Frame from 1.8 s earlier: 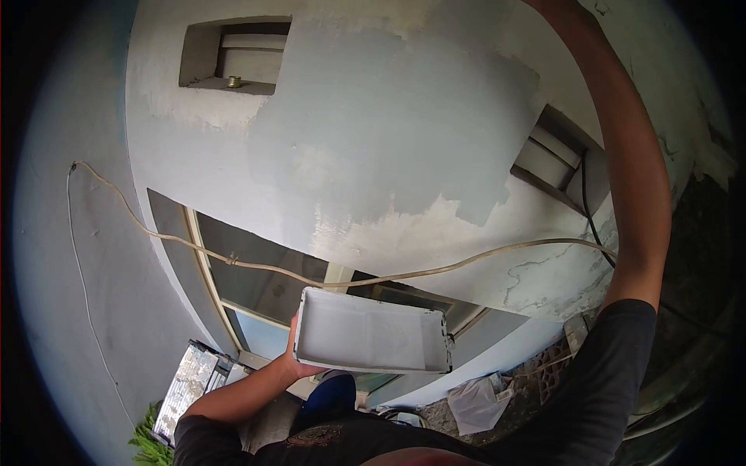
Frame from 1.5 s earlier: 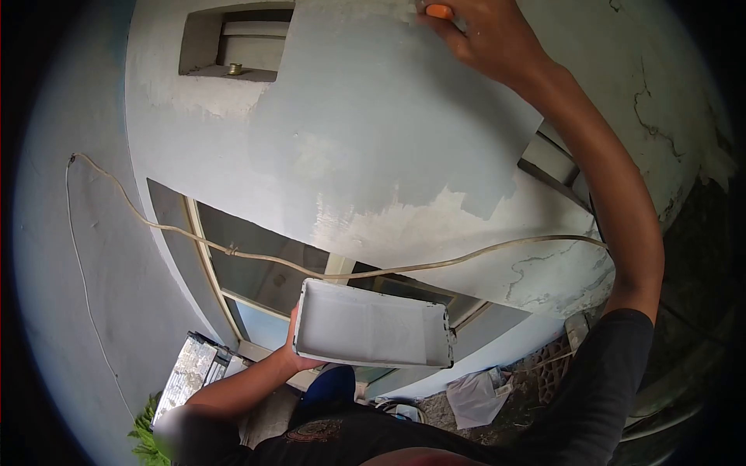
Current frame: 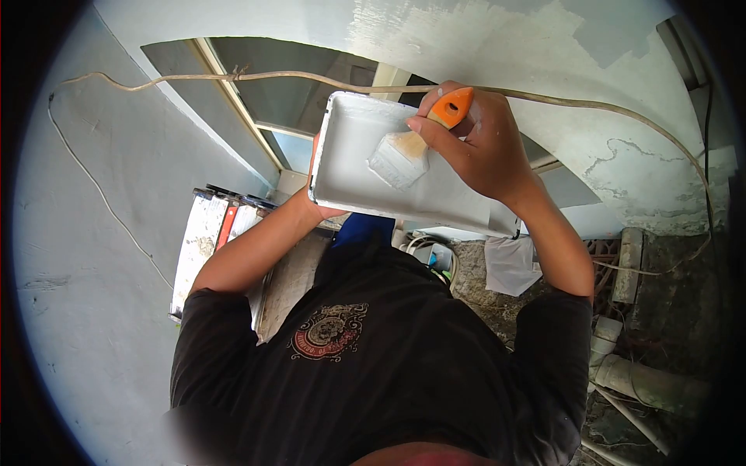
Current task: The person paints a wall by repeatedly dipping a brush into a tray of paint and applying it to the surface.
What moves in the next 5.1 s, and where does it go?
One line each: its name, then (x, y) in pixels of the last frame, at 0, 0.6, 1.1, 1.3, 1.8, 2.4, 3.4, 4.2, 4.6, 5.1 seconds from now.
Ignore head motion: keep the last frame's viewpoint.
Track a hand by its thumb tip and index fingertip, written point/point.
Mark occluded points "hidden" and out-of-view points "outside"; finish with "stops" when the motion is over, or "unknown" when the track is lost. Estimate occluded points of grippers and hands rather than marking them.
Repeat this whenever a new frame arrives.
white rectangular paint tray: hidden (414, 166) (416, 166) (416, 166) (428, 172) (427, 169) (427, 169) hidden hidden hidden
paintbrush with orange-tipped handle: (417, 140) (468, 141) (485, 155) (496, 159) (621, 98) hidden hidden hidden hidden hidden
right hand: (415, 126)/(425, 121) (502, 120)/(501, 120) (515, 138)/(519, 138) (528, 145)/(530, 145) (682, 152)/(667, 129) unknown

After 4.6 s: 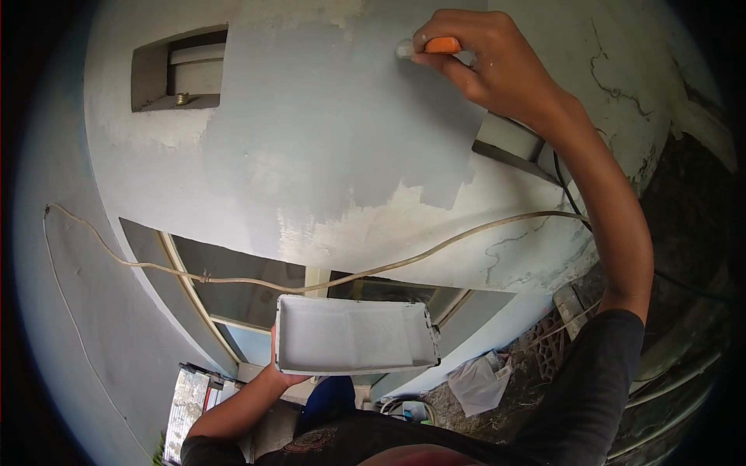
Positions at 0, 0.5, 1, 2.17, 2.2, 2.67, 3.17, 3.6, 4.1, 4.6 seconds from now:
paintbrush with orange-tipped handle: (424, 48) hidden hidden (488, 72) (492, 58) (454, 56) (346, 83) (365, 131) (388, 193) (357, 305)
right hand: (430, 46)/(435, 44) outside outside (494, 65)/(499, 59) (498, 50)/(505, 48) (459, 40)/(468, 36) (350, 81)/(348, 74) outside (378, 200)/(383, 192) (360, 288)/(364, 283)

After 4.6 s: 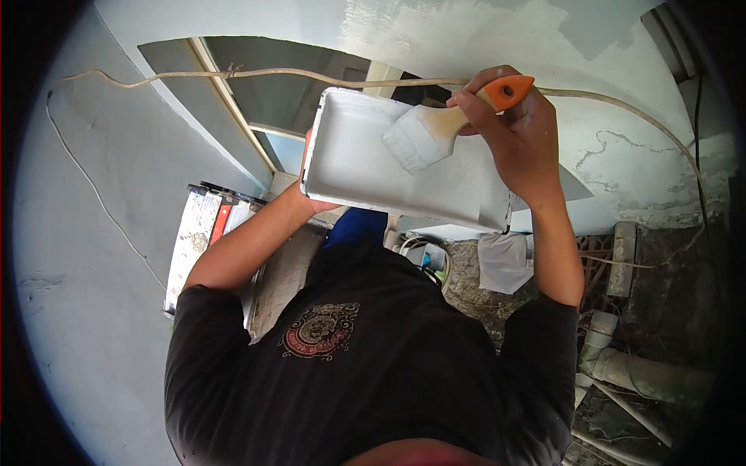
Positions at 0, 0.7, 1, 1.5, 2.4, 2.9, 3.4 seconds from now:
paintbrush with orange-tipped handle: (449, 120) (454, 114) (442, 152) (466, 144) (448, 137) (432, 139) (458, 148)
right hand: (462, 95)/(468, 91) (439, 123)/(450, 110) (437, 158)/(449, 148) (463, 143)/(472, 135) (462, 118)/(466, 112) (439, 120)/(447, 117) (481, 127)/(483, 133)

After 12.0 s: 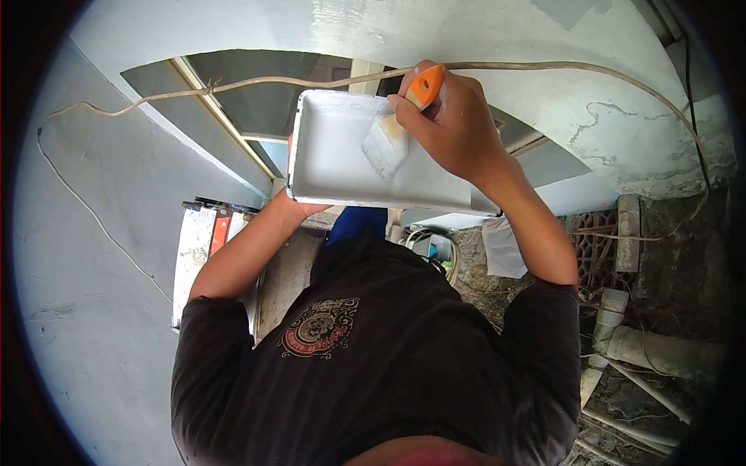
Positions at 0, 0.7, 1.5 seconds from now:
paintbrush with orange-tipped handle: (399, 125) (448, 136) (475, 134)
right hand: (395, 102)/(411, 99) (462, 115)/(471, 118) (499, 117)/(504, 120)

